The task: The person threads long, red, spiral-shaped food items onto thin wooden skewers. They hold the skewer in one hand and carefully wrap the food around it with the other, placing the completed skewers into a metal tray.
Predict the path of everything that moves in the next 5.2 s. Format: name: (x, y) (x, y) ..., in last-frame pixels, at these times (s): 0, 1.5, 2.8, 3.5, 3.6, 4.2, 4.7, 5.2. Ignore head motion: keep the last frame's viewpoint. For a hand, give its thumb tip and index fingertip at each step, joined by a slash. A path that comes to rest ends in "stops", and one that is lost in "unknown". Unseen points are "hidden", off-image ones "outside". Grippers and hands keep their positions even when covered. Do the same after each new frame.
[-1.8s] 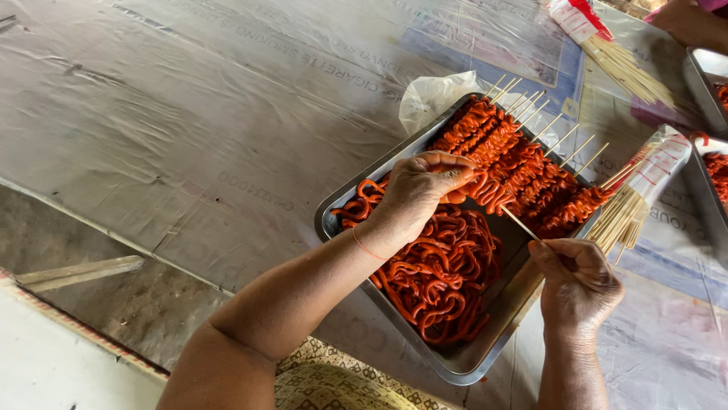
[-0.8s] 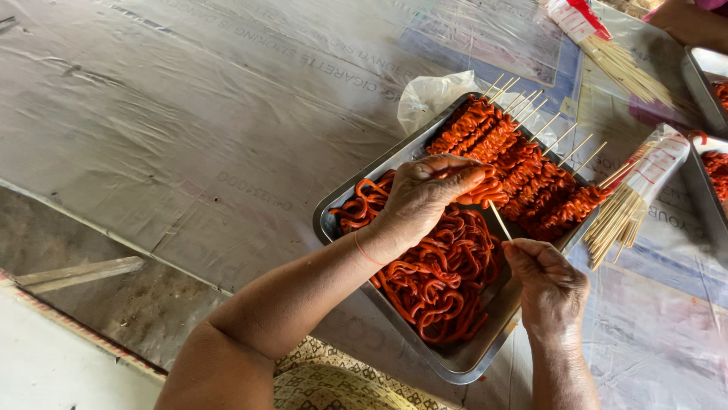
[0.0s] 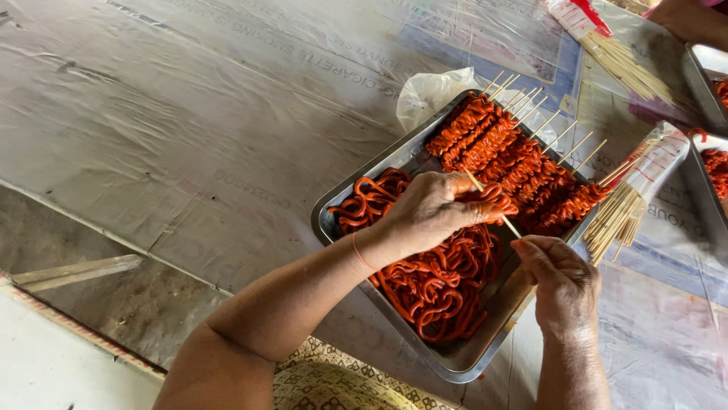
long red food strand: (489, 202) (493, 194) (487, 195) (488, 196) (487, 196) (498, 204) (509, 223) (499, 218)
left hand: (496, 213)/(496, 208) (465, 165)/(470, 164) (480, 176)/(487, 174) (496, 211)/(501, 202) (500, 222)/(520, 217) (482, 178)/(493, 176) (505, 209)/(507, 207) (504, 233)/(509, 217)
right hand: (527, 246)/(521, 243) (541, 242)/(547, 237) (523, 242)/(527, 241) (518, 244)/(522, 243) (517, 246)/(521, 244) (521, 247)/(526, 241) (521, 248)/(524, 241) (518, 248)/(519, 243)

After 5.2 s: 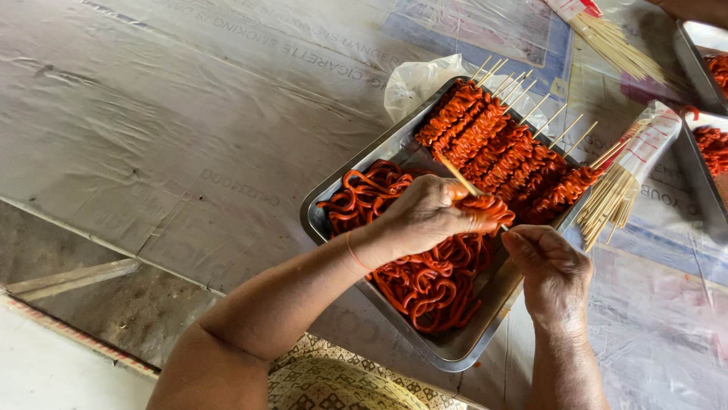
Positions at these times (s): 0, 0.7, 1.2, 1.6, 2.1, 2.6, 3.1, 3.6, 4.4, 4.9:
thin wooden skewer: (481, 202) (489, 193) (486, 194) (488, 194) (510, 188) (502, 190) (489, 187) (554, 182) (609, 163) (618, 162)
long red food strand: (489, 210) (497, 209) (497, 210) (496, 207) (515, 199) (507, 200) (496, 198) (555, 185) (606, 173) (613, 174)
long red food strand: hidden hidden hidden hidden hidden hidden hidden hidden (533, 128) (416, 202)
left hand: (494, 225)/(500, 208) (472, 196)/(477, 195) (488, 203)/(483, 199) (470, 185)/(473, 198) (466, 204)/(465, 206) (414, 173)/(402, 171) (498, 224)/(498, 201) (480, 198)/(481, 180) (603, 77)/(624, 53) (407, 203)/(419, 203)
right hand: (511, 239)/(512, 234) (517, 236)/(517, 231) (516, 235)/(518, 229) (516, 235)/(516, 230) (530, 229)/(525, 231) (523, 229)/(521, 229) (514, 230)/(508, 227) (560, 225)/(560, 222) (600, 216)/(602, 219) (608, 216)/(609, 221)

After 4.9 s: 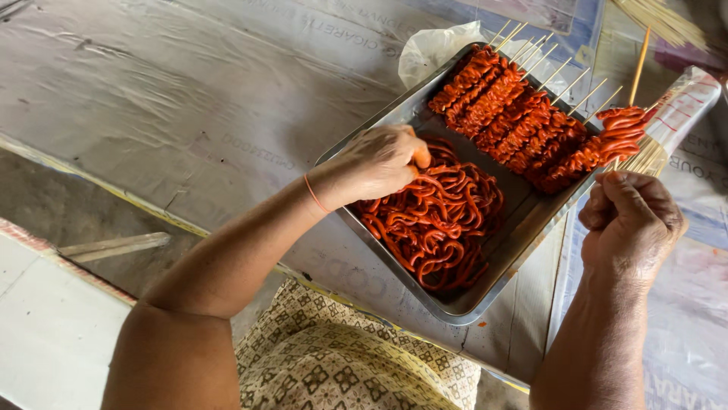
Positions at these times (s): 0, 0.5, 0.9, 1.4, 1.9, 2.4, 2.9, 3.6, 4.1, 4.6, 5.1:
thin wooden skewer: (627, 120) (580, 129) (530, 143) (508, 156) (508, 158) (502, 161) (499, 167) (515, 160) (507, 162) (503, 162) (517, 161)
long red food strand: (621, 133) (578, 143) (534, 157) (517, 170) (516, 171) (510, 175) (503, 175) (525, 172) (518, 172) (510, 171) (523, 171)
long red food strand: (419, 165) (465, 180) (467, 114) (449, 121) (449, 123) (449, 131) (459, 134) (451, 138) (447, 133) (460, 131) (473, 140)
left hand: (410, 166)/(421, 166) (447, 198)/(440, 195) (474, 107)/(481, 108) (456, 99)/(471, 105) (455, 98)/(471, 110) (457, 106)/(471, 118) (465, 114)/(478, 118) (461, 116)/(471, 118) (453, 110)/(460, 107) (458, 114)/(463, 109) (468, 138)/(476, 138)
right hand: (615, 177)/(616, 181) (585, 182)/(579, 183) (550, 184)/(543, 187) (536, 193)/(535, 193) (536, 196)/(536, 196) (530, 197)/(530, 198) (524, 194)/(519, 200) (541, 194)/(544, 193) (537, 193)/(544, 191) (524, 193)/(529, 195) (541, 193)/(542, 194)

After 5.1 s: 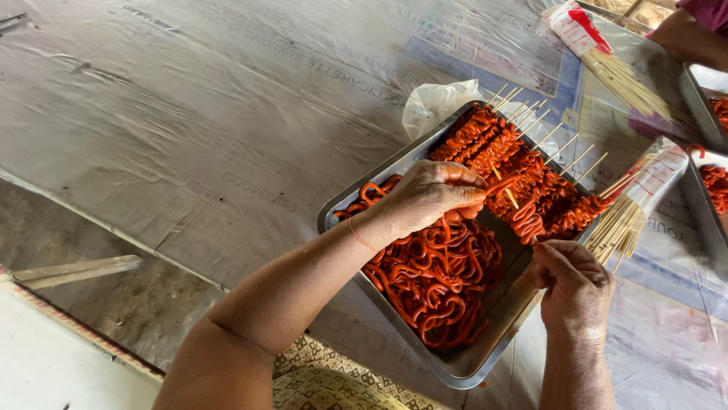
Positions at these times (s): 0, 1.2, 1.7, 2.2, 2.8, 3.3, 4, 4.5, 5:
thin wooden skewer: (520, 213) (507, 213) (517, 208) (510, 214) (511, 213) (500, 211) (532, 208) (518, 213) (515, 216)
long red food strand: (526, 223) (513, 221) (524, 219) (521, 224) (519, 221) (505, 218) (540, 220) (525, 222) (522, 224)
long red food strand: (483, 194) (475, 182) (491, 184) (467, 185) (472, 181) (473, 183) (506, 181) (486, 183) (486, 184)
left hand: (479, 192)/(486, 191) (469, 164)/(474, 162) (478, 179)/(487, 180) (462, 161)/(467, 164) (464, 162)/(468, 158) (475, 171)/(474, 167) (478, 178)/(484, 177) (467, 166)/(469, 163) (465, 164)/(473, 156)
right hand: (544, 247)/(544, 248) (529, 245)/(538, 244) (541, 242)/(540, 241) (539, 246)/(545, 241) (537, 244)/(543, 242) (517, 242)/(522, 242) (560, 244)/(556, 244) (546, 245)/(553, 242) (542, 248)/(547, 245)

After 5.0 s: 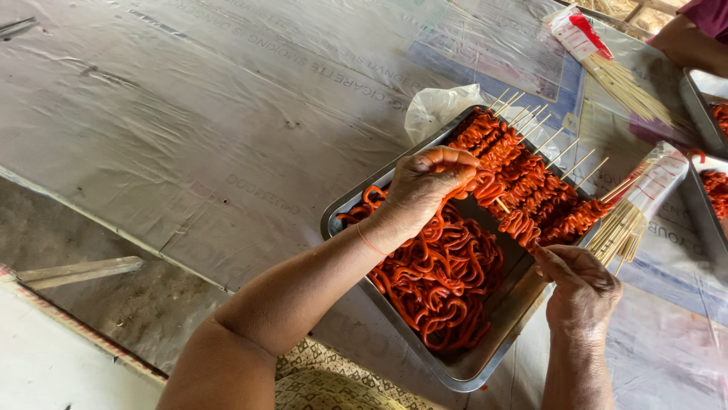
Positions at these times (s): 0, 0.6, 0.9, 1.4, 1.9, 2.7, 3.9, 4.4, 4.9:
thin wooden skewer: (514, 220) (510, 217) (508, 217) (506, 214) (502, 213) (498, 218) (525, 221) (516, 214) (533, 212)
long red food strand: (521, 228) (516, 226) (515, 226) (518, 228) (516, 229) (513, 233) (544, 236) (530, 228) (544, 227)
long red food strand: (486, 188) (488, 189) (485, 188) (491, 201) (497, 204) (490, 209) (501, 208) (497, 198) (515, 196)
left hand: (465, 169)/(473, 161) (477, 177)/(485, 174) (478, 175)/(487, 169) (492, 192)/(497, 192) (502, 218)/(498, 209) (500, 224)/(478, 222) (470, 178)/(475, 177) (469, 172)/(473, 172) (479, 187)/(485, 187)
right hand: (541, 251)/(546, 248) (539, 252)/(540, 250) (534, 251)/(540, 249) (532, 249)/(540, 253) (532, 252)/(539, 253) (527, 255)/(533, 253) (563, 249)/(574, 257) (547, 245)/(555, 249) (562, 245)/(570, 249)

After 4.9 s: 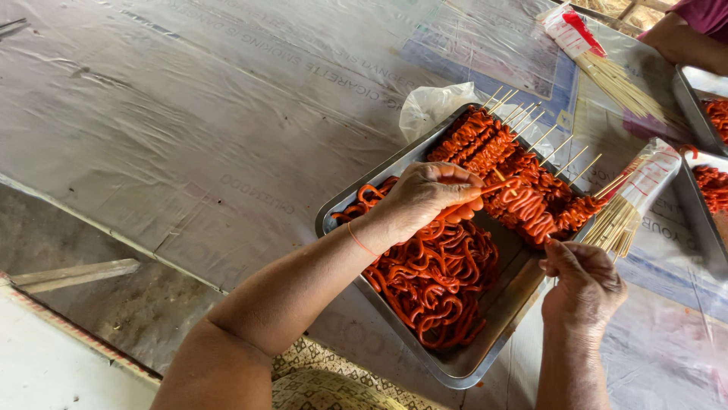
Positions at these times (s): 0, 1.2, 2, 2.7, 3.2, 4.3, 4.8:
thin wooden skewer: (528, 211) (514, 216) (519, 214) (510, 215) (508, 214) (500, 212) (500, 215)
long red food strand: (539, 225) (530, 231) (529, 228) (525, 231) (522, 229) (514, 229) (513, 231)
long red food strand: (510, 195) (491, 198) (503, 194) (488, 196) stops
left hand: (474, 186)/(480, 186) (466, 175)/(471, 173) (475, 190)/(481, 185) (462, 169)/(466, 169) (464, 170)/(468, 170) (466, 166)/(472, 159) (467, 170)/(473, 168)
right hand: (557, 243)/(565, 247) (549, 250)/(568, 254) (546, 246)/(542, 248) (542, 248)/(551, 245) (537, 247)/(547, 245) (533, 248)/(528, 248) (530, 249)/(527, 249)

